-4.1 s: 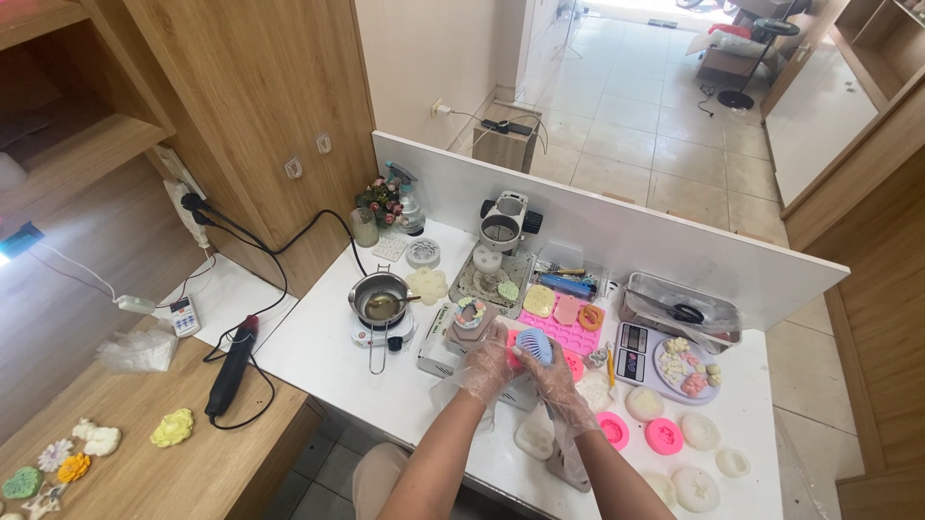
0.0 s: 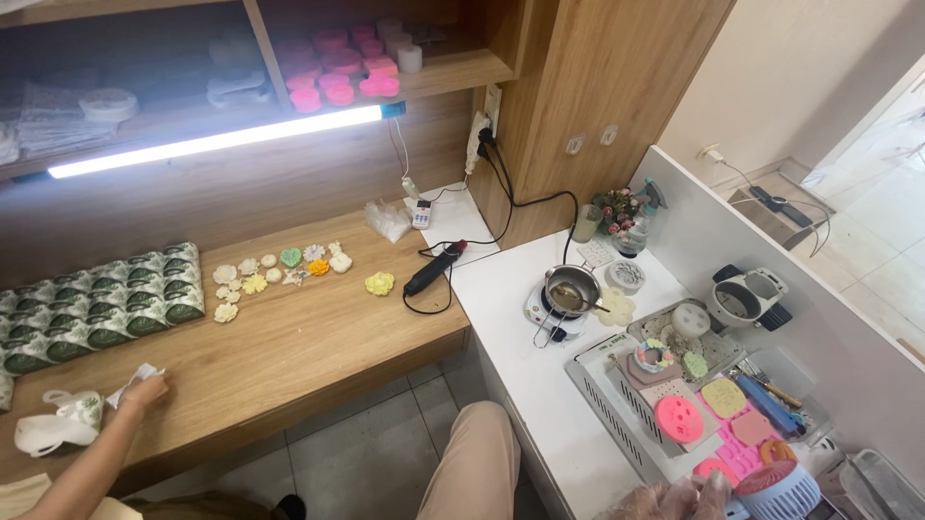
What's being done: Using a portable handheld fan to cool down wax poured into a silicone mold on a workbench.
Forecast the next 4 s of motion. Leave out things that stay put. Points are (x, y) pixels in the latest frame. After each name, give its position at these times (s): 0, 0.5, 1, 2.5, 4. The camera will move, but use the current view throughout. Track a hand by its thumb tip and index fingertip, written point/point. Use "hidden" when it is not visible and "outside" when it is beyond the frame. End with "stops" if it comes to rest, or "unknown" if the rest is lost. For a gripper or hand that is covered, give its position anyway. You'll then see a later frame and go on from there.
blue and pink handheld fan: hidden hidden (774, 501) outside outside

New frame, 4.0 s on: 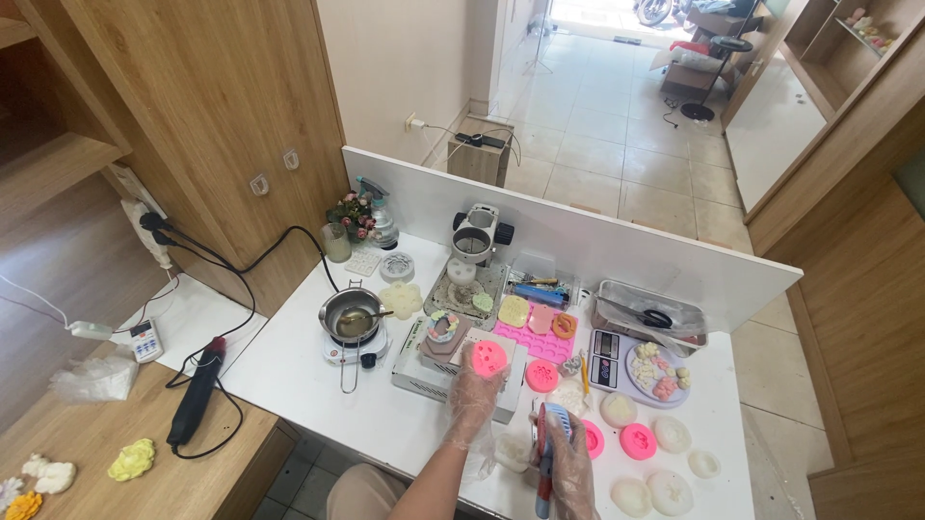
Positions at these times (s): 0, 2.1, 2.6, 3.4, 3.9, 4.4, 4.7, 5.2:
blue and pink handheld fan: (554, 428) (629, 427) (647, 439) (645, 434) (641, 431) (615, 422) (602, 415) (587, 394)
left hand: (507, 370)/(470, 342) (514, 402)/(468, 364) (524, 395)/(489, 358) (493, 398)/(463, 367) (501, 398)/(471, 366) (507, 401)/(481, 376) (509, 402)/(487, 379) (512, 404)/(491, 379)
right hand: (553, 418)/(553, 412) (671, 427)/(635, 397) (701, 448)/(642, 402) (698, 441)/(653, 404) (688, 433)/(634, 400) (639, 418)/(605, 404) (587, 414)/(573, 400) (593, 413)/(570, 406)

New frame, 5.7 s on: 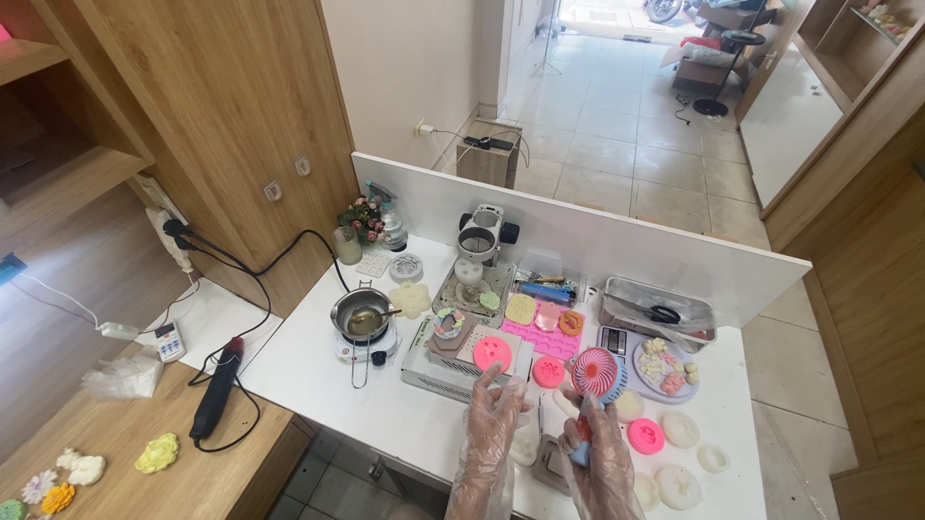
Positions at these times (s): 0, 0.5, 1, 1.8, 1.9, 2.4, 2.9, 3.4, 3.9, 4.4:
blue and pink handheld fan: (598, 374) (605, 375) (605, 375) (609, 378) (609, 377) (602, 377) (601, 375) (596, 390) (552, 354) (517, 344)
left hand: (518, 387)/(500, 367) (518, 389)/(501, 369) (518, 388)/(501, 371) (519, 390)/(503, 373) (520, 390)/(503, 373) (512, 395)/(499, 381) (523, 403)/(498, 382) (521, 415)/(497, 400) (519, 439)/(492, 417) (514, 405)/(501, 367)
right hand: (594, 400)/(588, 389) (601, 396)/(593, 384) (602, 397)/(593, 387) (606, 399)/(595, 393) (607, 399)/(594, 393) (599, 399)/(586, 387) (619, 399)/(579, 399) (605, 396)/(566, 392) (566, 341)/(546, 341) (510, 324)/(522, 324)

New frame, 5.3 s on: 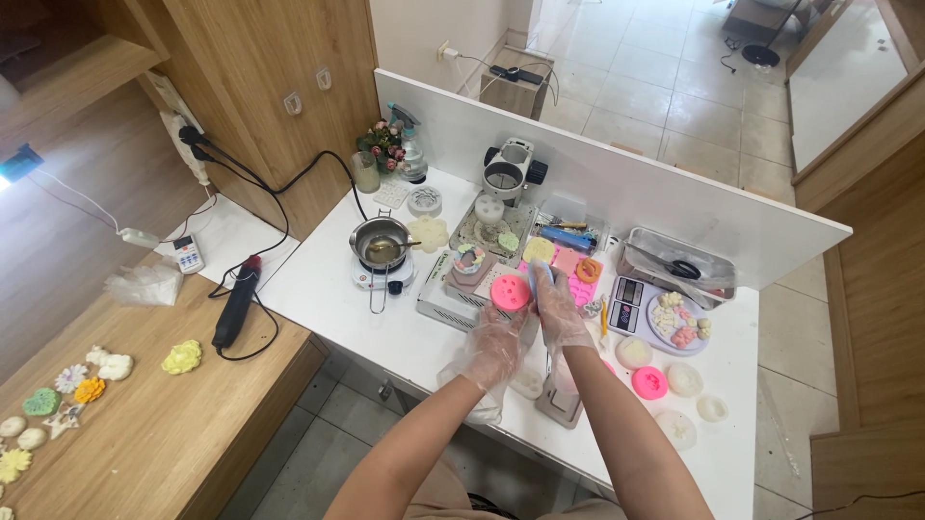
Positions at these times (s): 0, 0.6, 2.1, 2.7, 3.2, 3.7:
left hand: (520, 348)/(521, 305) (516, 304)/(492, 270) (494, 299)/(490, 264) (494, 297)/(490, 265) (493, 289)/(494, 266) (515, 307)/(495, 268)

